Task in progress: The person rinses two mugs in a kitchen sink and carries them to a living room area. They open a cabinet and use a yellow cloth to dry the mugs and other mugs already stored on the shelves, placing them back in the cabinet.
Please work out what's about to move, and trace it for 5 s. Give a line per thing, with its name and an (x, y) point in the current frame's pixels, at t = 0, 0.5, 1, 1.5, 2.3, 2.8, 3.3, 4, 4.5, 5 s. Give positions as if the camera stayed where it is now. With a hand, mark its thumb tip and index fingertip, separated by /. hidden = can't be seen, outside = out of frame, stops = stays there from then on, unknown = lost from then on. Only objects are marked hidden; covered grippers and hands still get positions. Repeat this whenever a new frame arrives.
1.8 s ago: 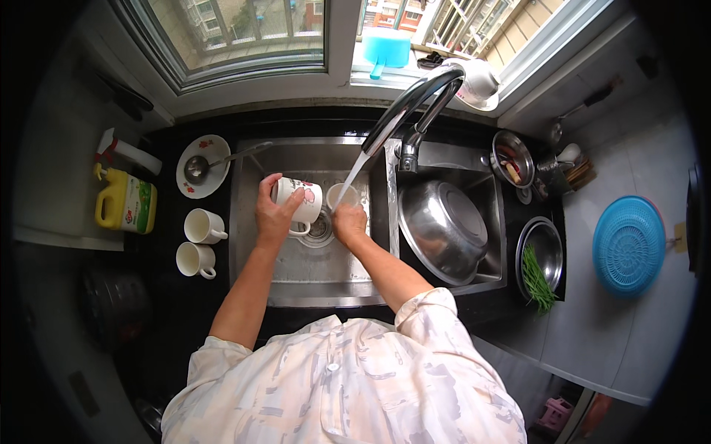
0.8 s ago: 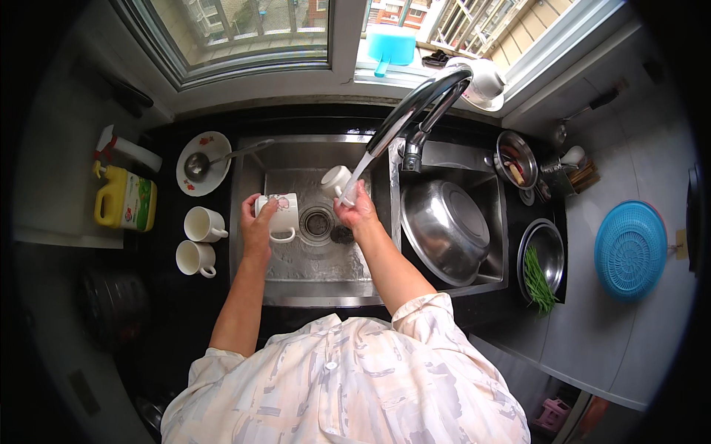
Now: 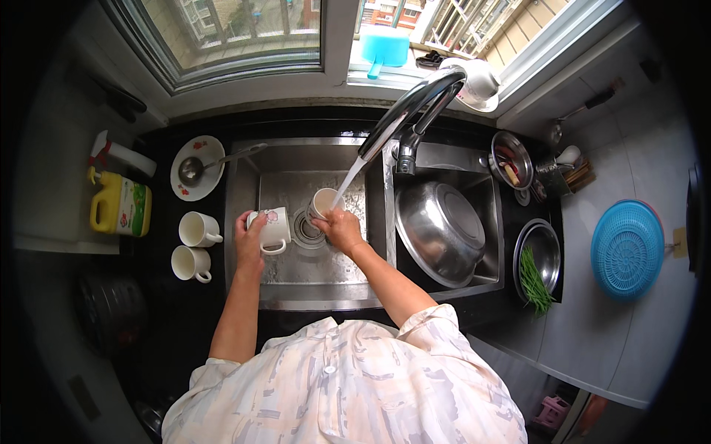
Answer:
white mug with pink cartoon print: (270, 228) (304, 221) (335, 216) (353, 215) (328, 204) (297, 188) (291, 190) (284, 222) (300, 223) (302, 235)
white mug with pink cartoon print: (325, 204) (350, 211) (380, 204) (395, 192) (374, 222) (330, 202) (340, 189) (363, 198) (363, 171) (327, 242)
left hand: (261, 215)/(254, 211) (285, 208)/(297, 209) (317, 205)/(330, 206) (336, 201)/(352, 202) (310, 194)/(326, 194) (295, 181)/(281, 167) (296, 192)/(274, 167) (266, 208)/(267, 200) (279, 213)/(297, 211) (297, 227)/(283, 214)
right hand: (316, 222)/(326, 221) (340, 231)/(348, 227) (369, 230)/(371, 225) (383, 221)/(391, 214) (365, 235)/(376, 231) (318, 220)/(329, 219) (328, 196)/(334, 196) (375, 170)/(370, 183) (386, 156)/(374, 167) (332, 224)/(320, 230)

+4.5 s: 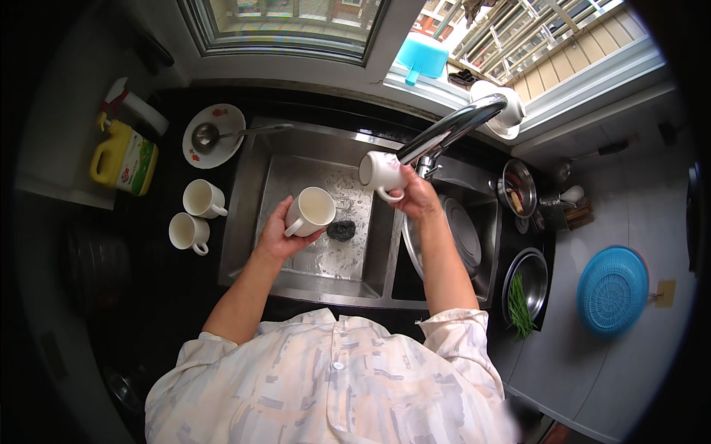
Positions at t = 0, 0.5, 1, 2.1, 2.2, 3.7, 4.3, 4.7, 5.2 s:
white mug with pink cartoon print: (311, 211) (313, 224) (342, 239) (381, 245) (385, 244) (384, 276) (403, 242) (394, 254) (389, 248)
white mug with pink cartoon print: (382, 172) (334, 234) (302, 227) (343, 226) (349, 226) (387, 243) (385, 287) (362, 241) (363, 215)
plain white mug: (203, 199) (203, 199) (203, 199) (228, 197) (250, 201) (303, 244) (284, 250) (291, 271) (268, 248)
plain white mug: (189, 232) (189, 232) (189, 232) (225, 239) (252, 248) (258, 252) (295, 293) (268, 233) (246, 210)
left hand: (292, 197)/(309, 199) (311, 214)/(297, 199) (334, 233)/(318, 210) (224, 221)/(226, 209) (250, 230)/(256, 213) (296, 265)/(295, 259) (296, 277)/(292, 260) (262, 258)/(277, 241) (243, 236)/(263, 224)
right hand: (407, 161)/(393, 170) (343, 218)/(328, 222) (339, 225)/(329, 221) (380, 239)/(365, 232) (381, 242)/(370, 233) (394, 263)/(389, 250) (401, 270)/(399, 266) (397, 251)/(383, 233) (397, 255)/(385, 226)

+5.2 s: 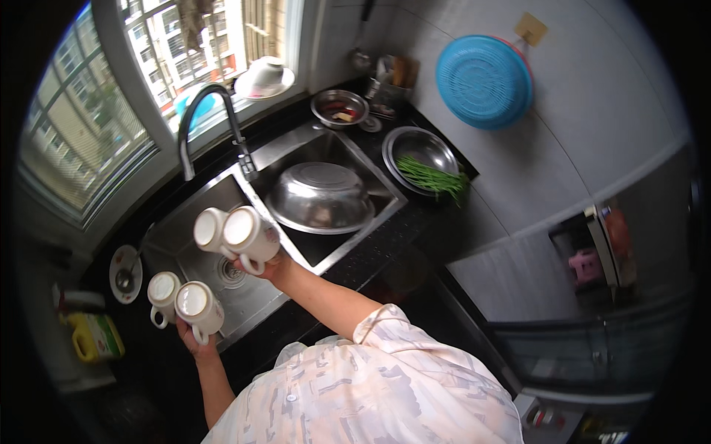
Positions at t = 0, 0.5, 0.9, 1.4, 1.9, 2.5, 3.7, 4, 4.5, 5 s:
white mug with pink cartoon print: (251, 234) (315, 265) (482, 317) (526, 341) (568, 297) (588, 286) (607, 353) (610, 361) (615, 376) (611, 397)
white mug with pink cartoon print: (213, 230) (302, 241) (488, 302) (536, 335) (574, 293) (593, 287) (608, 358) (611, 366) (616, 379) (611, 400)
plain white mug: (199, 307) (230, 293) (429, 292) (558, 286) (595, 248) (598, 235) (620, 326) (623, 328) (625, 344) (621, 379)
plain white mug: (164, 293) (198, 271) (422, 258) (550, 307) (590, 262) (594, 245) (616, 325) (620, 329) (622, 346) (619, 379)
left hand: (177, 312)/(183, 295) (214, 283)/(218, 275) (427, 279)/(424, 265) (555, 300)/(555, 292) (593, 257)/(593, 254) (597, 241)/(597, 239) (619, 324)/(618, 326) (622, 328)/(622, 329) (623, 346)/(623, 346) (620, 379)/(620, 379)
right hand: (258, 233)/(237, 224) (328, 245)/(307, 245) (494, 310)/(485, 303) (539, 342)/(532, 335) (576, 300)/(573, 293) (593, 290)/(592, 288) (608, 357)/(608, 357) (611, 366)/(611, 365) (616, 380)/(615, 379) (611, 401)/(611, 400)

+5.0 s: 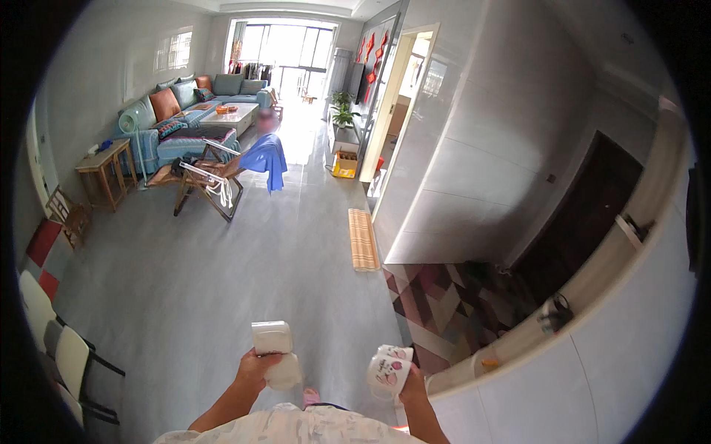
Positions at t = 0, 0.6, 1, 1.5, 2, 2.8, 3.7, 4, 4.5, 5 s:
white mug with pink cartoon print: (388, 374) (337, 211) (356, 173) (330, 130) (340, 118) (320, 100) (317, 92) (316, 90) (321, 88) (313, 83)
white mug with pink cartoon print: (394, 354) (339, 199) (359, 167) (330, 125) (341, 115) (320, 97) (318, 90) (317, 88) (322, 87) (314, 82)
plain white mug: (271, 337) (248, 197) (307, 145) (288, 118) (306, 106) (286, 99) (290, 89) (291, 87) (303, 83) (294, 81)
plain white mug: (283, 371) (257, 213) (308, 155) (293, 125) (307, 110) (291, 103) (294, 92) (294, 90) (304, 84) (297, 83)
left hand: (279, 359)/(274, 345) (257, 206)/(253, 202) (307, 150)/(307, 149) (292, 122)/(290, 121) (307, 108)/(307, 108) (289, 100)/(287, 100) (293, 91)/(291, 90) (293, 89)/(291, 88) (304, 84)/(303, 83) (296, 82)/(295, 82)
right hand: (404, 361)/(393, 354) (347, 202)/(340, 202) (362, 168)/(358, 167) (334, 126)/(331, 126) (343, 115)/(341, 116) (322, 97)/(320, 98) (320, 90)/(318, 90) (319, 88)/(317, 89) (324, 86)/(322, 87) (315, 82)/(314, 82)

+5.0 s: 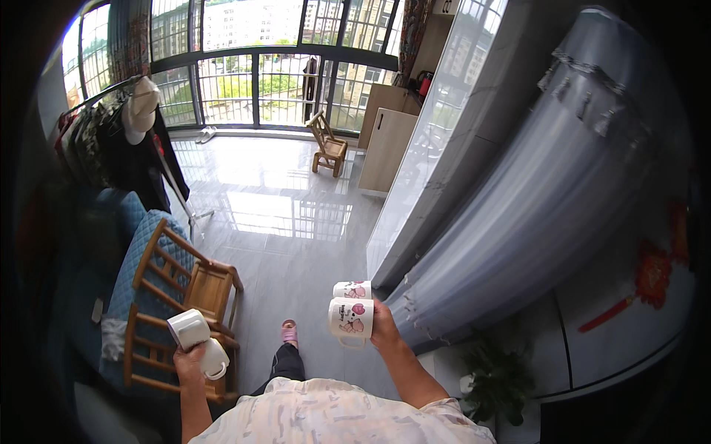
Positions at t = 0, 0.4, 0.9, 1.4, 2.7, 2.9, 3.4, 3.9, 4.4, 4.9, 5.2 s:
white mug with pink cartoon print: (351, 317) (369, 234) (366, 159) (385, 128) (410, 123) (405, 121) (402, 111) (395, 113) (389, 138) (392, 153) (387, 164)
white mug with pink cartoon print: (352, 291) (375, 221) (371, 152) (392, 127) (421, 130) (417, 128) (412, 116) (403, 118) (396, 143) (398, 158) (395, 169)
plain white mug: (189, 330) (266, 197) (292, 136) (322, 103) (389, 97) (392, 96) (389, 101) (394, 125) (391, 135) (382, 166) (380, 176)
plain white mug: (213, 359) (269, 220) (297, 148) (324, 110) (381, 101) (382, 99) (378, 102) (390, 119) (387, 128) (379, 160) (377, 170)
left hand: (205, 342)/(198, 332) (270, 208)/(270, 201) (296, 140)/(296, 136) (326, 105)/(326, 103) (385, 97)/(387, 97) (387, 96)/(390, 97) (383, 100)/(385, 101) (391, 121)/(392, 121) (389, 130)/(388, 131) (379, 161)/(379, 162) (375, 171)/(377, 172)
right hand: (369, 299)/(354, 295) (385, 225)/(373, 220) (377, 152)/(370, 150) (397, 127)/(393, 127) (419, 128)/(421, 130) (414, 127)/(416, 129) (410, 115)/(411, 116) (400, 113)/(402, 116) (396, 140)/(396, 142) (397, 155)/(398, 157) (391, 165)/(393, 168)

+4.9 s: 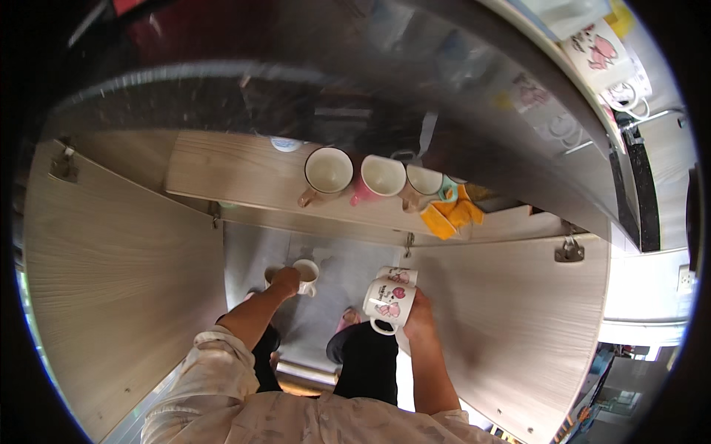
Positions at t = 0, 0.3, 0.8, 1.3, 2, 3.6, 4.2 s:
white mug with pink cartoon print: (390, 301) (336, 278) (323, 283) (320, 290) stops
white mug with pink cartoon print: (397, 277) (353, 258) (341, 265) (336, 273) stops
plain white mug: (274, 275) (279, 268) (277, 259) (282, 263) (283, 264) (279, 262) (285, 252)
yellow cloth: (450, 215) (450, 215) (450, 215) (450, 215) (450, 215) (364, 278) (298, 274)
left hand: (293, 284)/(293, 281) (293, 280)/(293, 276) (288, 271)/(288, 270) (292, 276)/(292, 275) (291, 278)/(291, 278) (271, 272)/(269, 270) (268, 253)/(282, 265)
right hand: (409, 288)/(398, 280) (348, 271)/(352, 262) (330, 274)/(335, 266) (329, 283)/(330, 278) (324, 286)/(329, 279) (383, 258)/(379, 252) (313, 267)/(306, 262)

